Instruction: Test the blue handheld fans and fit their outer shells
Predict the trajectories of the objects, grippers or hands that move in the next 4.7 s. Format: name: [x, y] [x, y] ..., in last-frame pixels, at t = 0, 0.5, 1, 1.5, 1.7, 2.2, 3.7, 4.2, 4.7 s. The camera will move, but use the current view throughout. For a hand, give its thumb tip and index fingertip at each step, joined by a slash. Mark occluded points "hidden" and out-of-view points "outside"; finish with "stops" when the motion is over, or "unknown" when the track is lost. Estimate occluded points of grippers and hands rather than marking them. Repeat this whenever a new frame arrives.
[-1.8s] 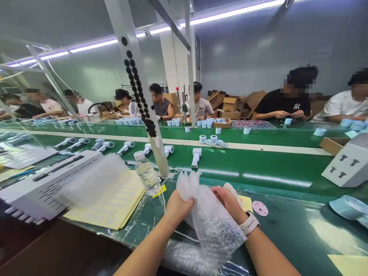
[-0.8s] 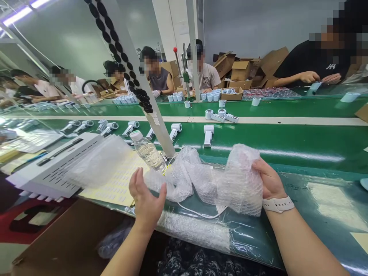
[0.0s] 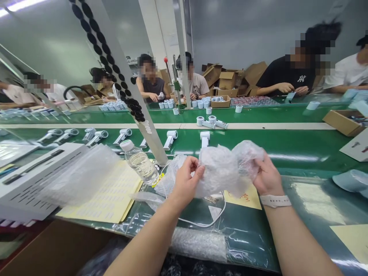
bunch of clear bubble wrap bags: [225, 170] [220, 183] [238, 176] [221, 193] [223, 196] [225, 181] hidden [214, 201] [80, 198]
left hand: [203, 167]/[200, 170] [214, 177]/[212, 166] [186, 170]/[182, 166] [206, 170]/[206, 157] [223, 183]/[216, 159] [178, 168]/[179, 157] [176, 180]/[173, 184] [218, 202]/[202, 172] [104, 167]/[98, 158]
right hand: [252, 157]/[256, 147] [230, 172]/[228, 158] [249, 158]/[243, 155] [232, 179]/[226, 155] [225, 178]/[222, 161] [233, 174]/[230, 162] unknown

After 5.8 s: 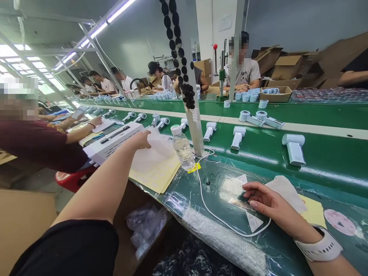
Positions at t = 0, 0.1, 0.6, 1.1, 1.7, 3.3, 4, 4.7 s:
light blue handheld fan: [294, 148] [294, 148] [294, 148] [294, 148] [294, 148] [307, 140] [254, 167] [264, 184]
light blue handheld fan: [292, 152] [292, 152] [292, 152] [292, 152] [292, 152] [316, 144] [247, 160] [256, 175]
small white wiping cloth: [286, 192] [286, 192] [286, 192] [286, 192] [286, 192] [302, 180] [276, 174] [278, 181]
left hand: [151, 148]/[150, 132] [151, 149]/[150, 132] [158, 147]/[155, 136] [160, 137]/[150, 130] [160, 137]/[151, 125] [308, 148]/[298, 145] [263, 178]/[259, 170] [280, 199]/[276, 186]
right hand: [248, 200]/[242, 189] [248, 200]/[242, 189] [246, 201]/[240, 190] [244, 202]/[238, 192] [243, 201]/[237, 190] [258, 172]/[256, 170] [283, 175]/[277, 178] [272, 177]/[275, 161]

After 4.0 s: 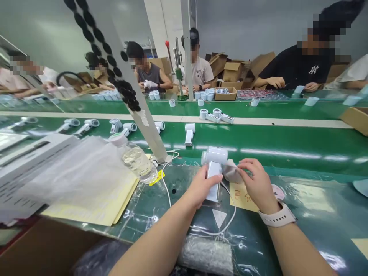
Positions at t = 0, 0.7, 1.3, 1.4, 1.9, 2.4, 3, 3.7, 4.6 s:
light blue handheld fan: [214, 169] [225, 183] [222, 182] [221, 180] [196, 167] [185, 165] [180, 166] [184, 167] [223, 189]
light blue handheld fan: [208, 163] [218, 175] [215, 170] [214, 169] [209, 163] [198, 159] [195, 159] [197, 160] [237, 193]
small white wiping cloth: [232, 172] [234, 183] [235, 177] [240, 175] [246, 177] [246, 177] [246, 177] [246, 177] [248, 163]
white charging cable: [198, 229] [198, 229] [198, 229] [198, 229] [202, 233] [198, 247] [203, 254] [199, 248] [199, 243]
left hand: [223, 178]/[220, 169] [238, 196]/[235, 182] [235, 190]/[230, 176] [233, 189]/[228, 173] [189, 160]/[206, 169] [173, 156]/[193, 166] [169, 159]/[192, 168] [173, 160]/[195, 168] [214, 169]/[228, 194]
right hand: [238, 170]/[235, 172] [230, 176]/[231, 158] [242, 165]/[235, 160] [246, 164]/[241, 161] [219, 187]/[215, 187] [205, 195]/[207, 203] [208, 192]/[213, 207] [210, 185]/[211, 199] [250, 163]/[247, 165]

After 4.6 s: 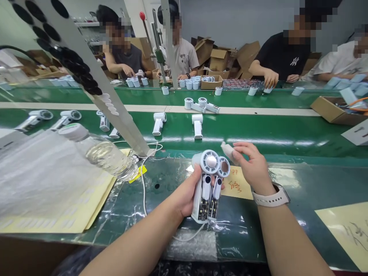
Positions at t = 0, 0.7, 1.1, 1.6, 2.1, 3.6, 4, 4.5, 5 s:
light blue handheld fan: [205, 182] [210, 199] [212, 202] [209, 194] [206, 182] [201, 177] [197, 172] [182, 156] [187, 157]
light blue handheld fan: [219, 184] [226, 208] [227, 209] [224, 202] hidden hidden [207, 153] [217, 156] [216, 156]
small white wiping cloth: [230, 153] [231, 175] [230, 178] [225, 164] [236, 159] [228, 162] [219, 162] [207, 162] [207, 162]
white charging cable: [181, 239] [146, 202] [146, 202] [146, 202] [181, 239] [176, 239] [179, 238] stops
left hand: [196, 162]/[211, 185] [209, 173]/[219, 205] [215, 179]/[220, 206] [210, 172]/[221, 196] [209, 167]/[218, 175] [204, 174]/[215, 171] [201, 187]/[208, 177] [176, 150]/[190, 157] [199, 168]/[194, 156]
right hand: [233, 152]/[230, 155] [230, 183]/[224, 167] [223, 187]/[209, 173] [224, 156]/[211, 164] [241, 145]/[225, 150] [230, 153]/[231, 144] [209, 177]/[201, 164] [212, 166]/[210, 156] [212, 168]/[210, 159]

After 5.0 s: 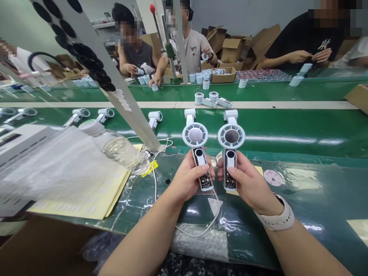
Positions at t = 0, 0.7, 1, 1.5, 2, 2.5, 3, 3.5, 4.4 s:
light blue handheld fan: [199, 153] [197, 151] [196, 152] [202, 154] [200, 153] [201, 156] [207, 156] [201, 161] [213, 159]
light blue handheld fan: [231, 153] [230, 155] [232, 157] [234, 154] [232, 155] [234, 157] [232, 159] [238, 163] [237, 160]
left hand: [212, 165]/[206, 152] [210, 164]/[205, 149] [205, 159]/[201, 150] [212, 161]/[207, 153] [209, 159]/[204, 152] [203, 152]/[198, 154] [205, 155]/[201, 151] [209, 161]/[210, 161] [213, 160]/[206, 157]
right hand: [225, 166]/[223, 156] [223, 168]/[221, 157] [227, 161]/[224, 157] [230, 156]/[228, 160] [229, 156]/[226, 160] [237, 151]/[226, 160] [239, 153]/[224, 152] [241, 154]/[232, 160] [238, 151]/[233, 144]

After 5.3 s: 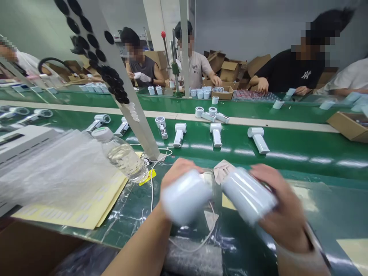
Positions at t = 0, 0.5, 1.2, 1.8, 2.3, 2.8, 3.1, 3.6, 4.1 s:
light blue handheld fan: [185, 195] [197, 194] [211, 191] [228, 216] [232, 215] [236, 224] [239, 228] [238, 222] [240, 226]
light blue handheld fan: [248, 195] [247, 189] [245, 182] [225, 173] [227, 176] [230, 182] [234, 186] [229, 181] [229, 184]
small white wiping cloth: [223, 170] [223, 170] [223, 170] [238, 173] [250, 174] [253, 199] [254, 183] [245, 184] [244, 188]
white charging cable: [187, 251] [185, 251] [183, 252] [187, 251] [195, 252] [200, 245] stops

